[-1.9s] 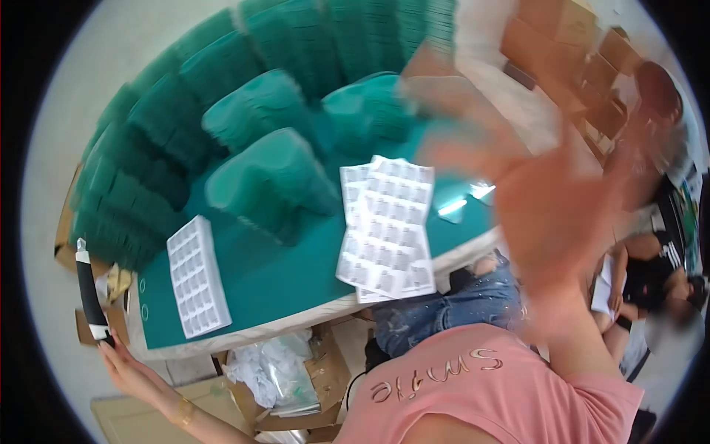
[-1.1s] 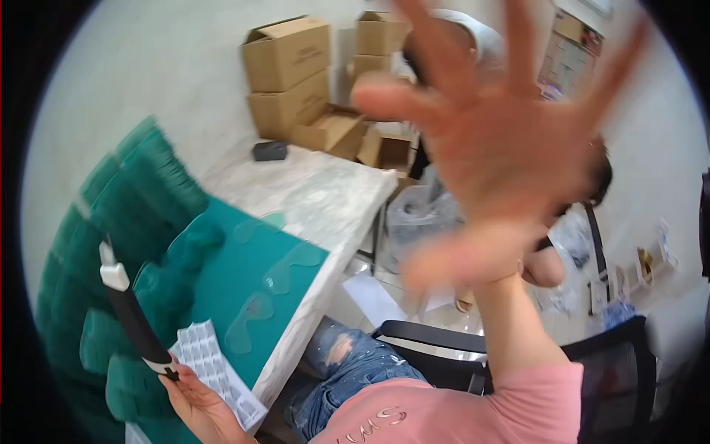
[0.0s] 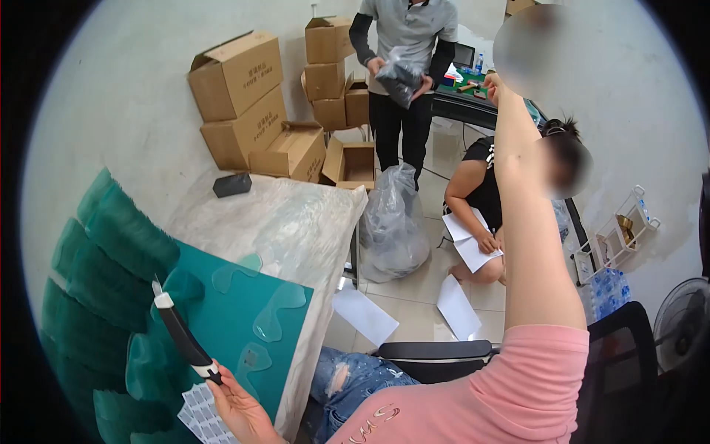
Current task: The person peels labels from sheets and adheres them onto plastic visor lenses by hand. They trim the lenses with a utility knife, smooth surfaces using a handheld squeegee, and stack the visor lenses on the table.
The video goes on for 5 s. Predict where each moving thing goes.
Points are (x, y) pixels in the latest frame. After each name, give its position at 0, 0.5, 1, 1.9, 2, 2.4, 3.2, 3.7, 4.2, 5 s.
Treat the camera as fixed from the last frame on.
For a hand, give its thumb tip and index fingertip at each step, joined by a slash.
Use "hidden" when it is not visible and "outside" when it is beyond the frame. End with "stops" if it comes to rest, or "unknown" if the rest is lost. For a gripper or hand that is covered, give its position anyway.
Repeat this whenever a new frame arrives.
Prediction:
black and silver utility knife: (183, 335) (271, 318) (316, 289) (328, 287) (332, 296) (333, 305) stops
clear visor lens: (277, 307) (277, 307) (277, 307) (316, 296) (317, 296) (316, 296) (311, 296) (307, 294) (305, 293) (284, 307)
left hand: (206, 381)/(210, 361) (277, 356)/(291, 341) (268, 366)/(273, 363) (276, 296)/(277, 292) (277, 296)/(277, 292) (285, 298)/(285, 289) (287, 297)/(287, 288) (292, 300)/(289, 288) stops
right hand: (481, 81)/(485, 84) (264, 303)/(241, 304) (299, 285)/(305, 289) (313, 286)/(307, 265) (318, 297)/(310, 276) (319, 305)/(311, 289) stops

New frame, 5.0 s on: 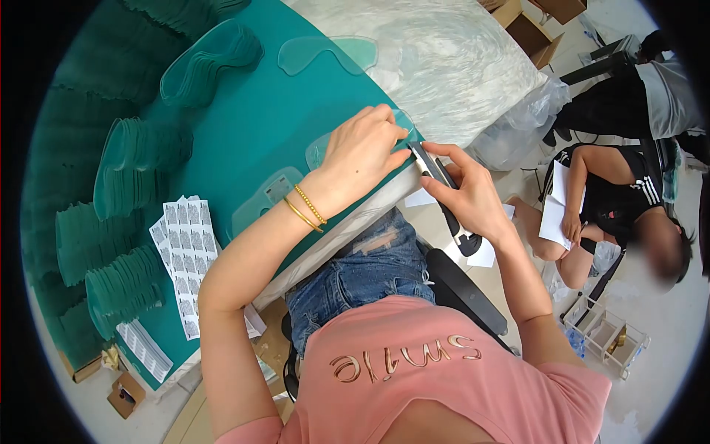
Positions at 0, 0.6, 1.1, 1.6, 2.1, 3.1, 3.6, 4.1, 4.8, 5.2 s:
black and silver utility knife: (444, 194) (454, 22) (449, 12) stops
clear visor lens: (361, 131) (354, 138) (365, 139) (347, 145) (358, 140) stops
thin transparent protective film: hidden (401, 123) (390, 135) (261, 194) (197, 423) hidden hidden hidden hidden hidden
left hand: (404, 154)/(402, 135) (390, 134)/(386, 134) (374, 121)/(366, 119) (198, 193)/(203, 191) (200, 435)/(202, 434) unknown
right hand: (428, 183)/(430, 151) (440, 14)/outside (418, 117)/(419, 114) (402, 135)/(405, 133) (401, 117)/(408, 109) unknown

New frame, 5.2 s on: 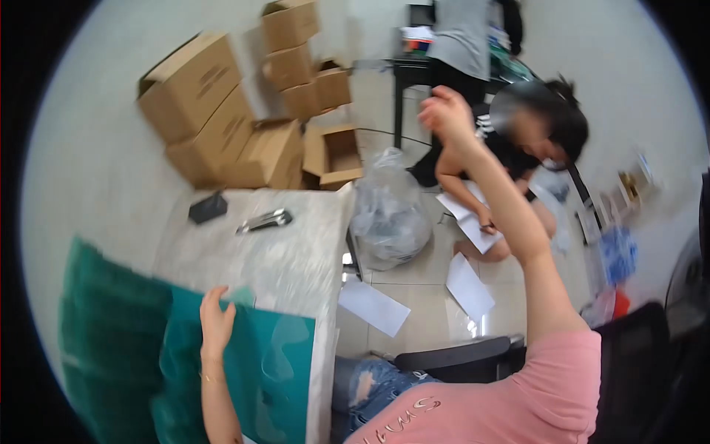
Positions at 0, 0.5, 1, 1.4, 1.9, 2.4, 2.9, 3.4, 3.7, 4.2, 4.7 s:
left hand: (229, 305)/(224, 289) (233, 334)/(233, 323) (234, 345)/(237, 336) (229, 349)/(232, 340) unknown
right hand: (429, 104)/(432, 88) (367, 285)/(367, 283) (343, 247)/(339, 205) (388, 144)/(407, 115) unknown

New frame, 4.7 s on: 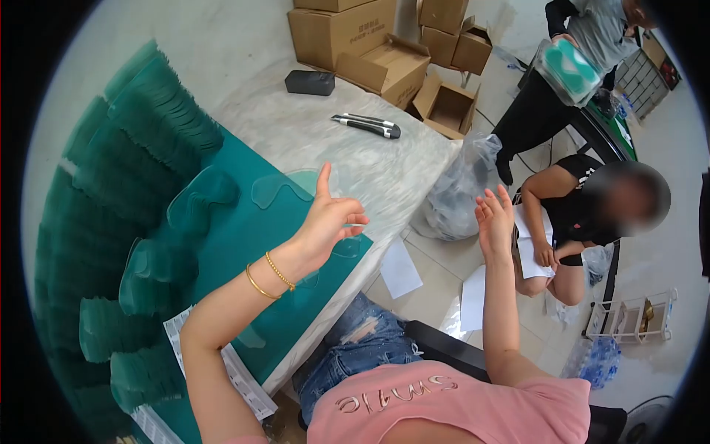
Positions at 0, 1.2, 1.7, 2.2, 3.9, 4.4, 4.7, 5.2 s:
left hand: (360, 206)/(327, 172) (503, 64)/(500, 59) (505, 52)/(504, 62) (517, 59)/(516, 63) (505, 80)/(502, 85) (368, 30)/(361, 18) unknown
right hand: (489, 197)/(500, 185) (544, 79)/(524, 41) (539, 68)/(535, 60) (532, 63)/(529, 56) outside (371, 8)/(375, 26) unknown

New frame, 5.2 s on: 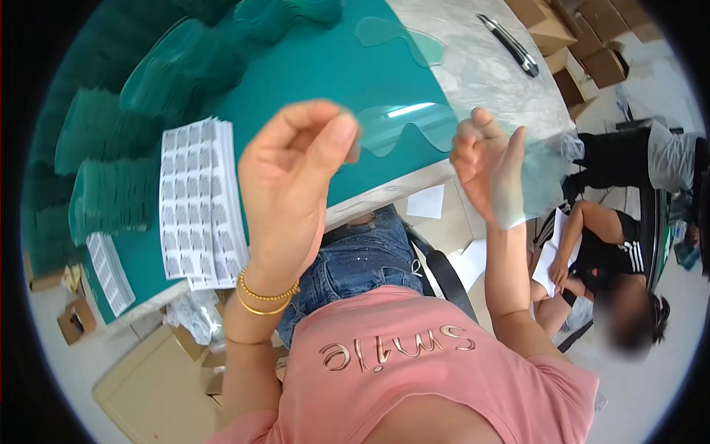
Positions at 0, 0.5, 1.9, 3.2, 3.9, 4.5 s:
clear visor lens: (472, 150) (449, 114) (404, 116) stops
left hand: (339, 123)/(340, 106) (362, 111)/(367, 105) (363, 124)/(349, 109) (361, 127)/(343, 112) stops
right hand: (528, 123)/(475, 111) (530, 138)/(498, 138) (459, 119)/(459, 130) stops

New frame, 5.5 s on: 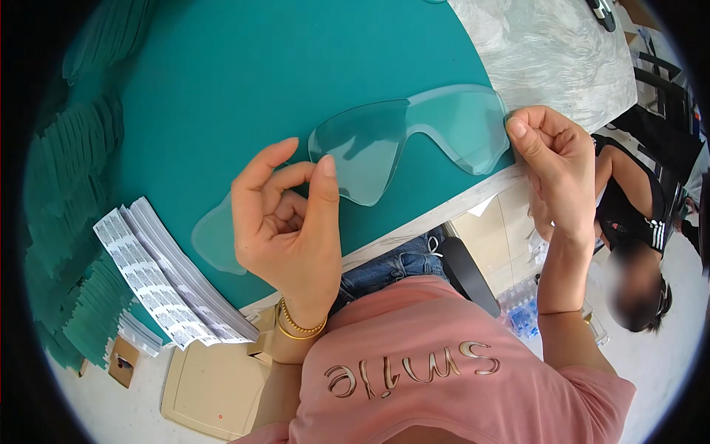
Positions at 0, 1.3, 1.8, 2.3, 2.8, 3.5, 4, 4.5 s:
clear visor lens: (409, 120) (413, 124) (416, 133) (363, 155) (402, 163) (407, 147) (372, 236) hidden
left hand: (326, 163)/(284, 144) (329, 159)/(300, 139) (331, 163)/(302, 140) (317, 160)/(294, 131) (334, 159)/(308, 131) (327, 168)/(302, 138) (285, 297)/(240, 286) outside
right hand: (509, 119)/(504, 129) (621, 92)/(595, 107) (649, 57)/(622, 71) unknown

